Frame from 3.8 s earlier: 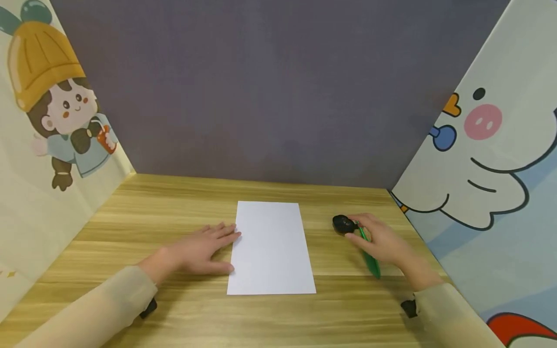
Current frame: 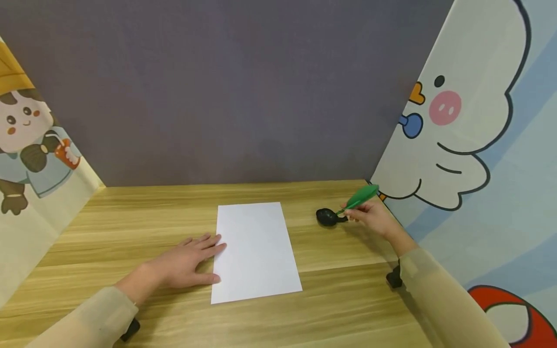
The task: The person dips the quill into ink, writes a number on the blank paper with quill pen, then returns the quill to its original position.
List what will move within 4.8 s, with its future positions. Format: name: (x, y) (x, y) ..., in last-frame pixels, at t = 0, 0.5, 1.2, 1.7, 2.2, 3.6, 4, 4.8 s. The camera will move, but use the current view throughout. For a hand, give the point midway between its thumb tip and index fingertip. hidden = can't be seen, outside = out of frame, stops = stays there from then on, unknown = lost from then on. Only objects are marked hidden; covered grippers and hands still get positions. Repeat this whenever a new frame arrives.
green feather quill pen: (357, 199) (355, 191) (355, 194) (356, 193) (355, 194) (353, 193) (333, 190) (298, 188)
right hand: (348, 210) (345, 205) (342, 204) (344, 204) (343, 205) (339, 205) (320, 202) (287, 201)

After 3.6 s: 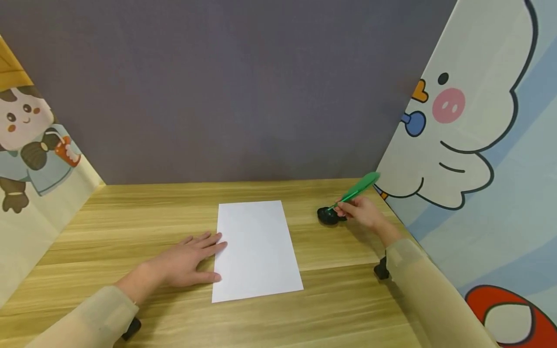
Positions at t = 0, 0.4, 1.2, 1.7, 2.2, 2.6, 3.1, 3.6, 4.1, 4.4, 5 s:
green feather quill pen: (354, 191) (335, 189) (300, 186) (286, 187) (279, 188) (275, 189) (272, 191) stops
right hand: (341, 203) (321, 201) (288, 200) (274, 199) (267, 201) (263, 202) (261, 203) stops

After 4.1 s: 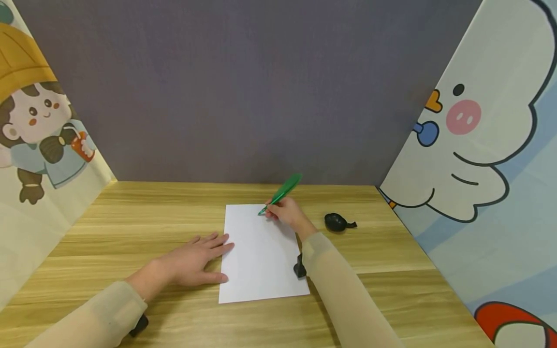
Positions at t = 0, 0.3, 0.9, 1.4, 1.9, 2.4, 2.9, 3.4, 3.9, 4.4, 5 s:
green feather quill pen: (280, 194) (280, 195) (279, 195) (276, 196) (275, 197) (273, 199) (272, 200) (271, 201) (270, 202) stops
right hand: (268, 208) (268, 207) (267, 208) (265, 210) (263, 212) (261, 214) (261, 215) (260, 215) (259, 217) (258, 219) (258, 222)

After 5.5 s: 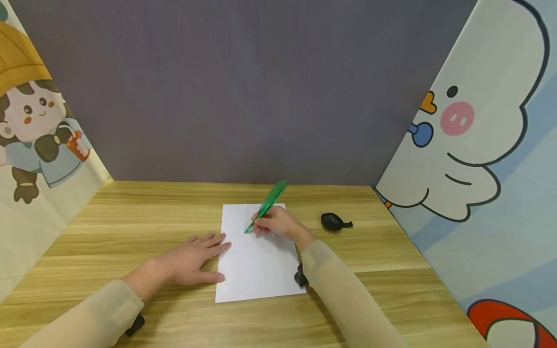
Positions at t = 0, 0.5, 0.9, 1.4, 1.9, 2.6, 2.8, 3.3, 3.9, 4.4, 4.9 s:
green feather quill pen: (265, 206) (266, 209) (265, 212) (265, 214) (266, 217) (268, 222) (268, 223) (270, 224) (271, 226) (276, 226) (281, 226)
right hand: (254, 223) (254, 226) (255, 230) (255, 234) (256, 237) (259, 242) (259, 243) (261, 245) (263, 246) (268, 247) (273, 246)

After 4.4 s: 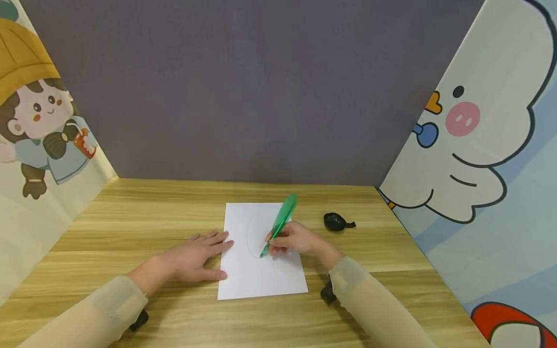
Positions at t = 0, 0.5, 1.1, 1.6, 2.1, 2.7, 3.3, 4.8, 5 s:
green feather quill pen: (278, 225) (284, 225) (289, 224) (291, 223) (293, 223) (294, 221) (296, 217) (294, 210) (293, 209)
right hand: (270, 246) (275, 245) (280, 244) (283, 243) (285, 242) (286, 239) (287, 235) (284, 225) (283, 225)

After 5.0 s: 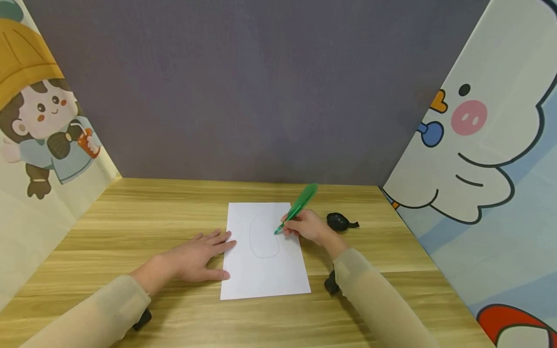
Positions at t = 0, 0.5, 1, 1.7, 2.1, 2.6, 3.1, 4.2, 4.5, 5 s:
green feather quill pen: (296, 209) (294, 208) (292, 207) (290, 205) (287, 205) (284, 206) (282, 207) (277, 209) stops
right hand: (285, 225) (284, 223) (281, 223) (279, 221) (276, 221) (274, 222) (270, 223) (266, 226) stops

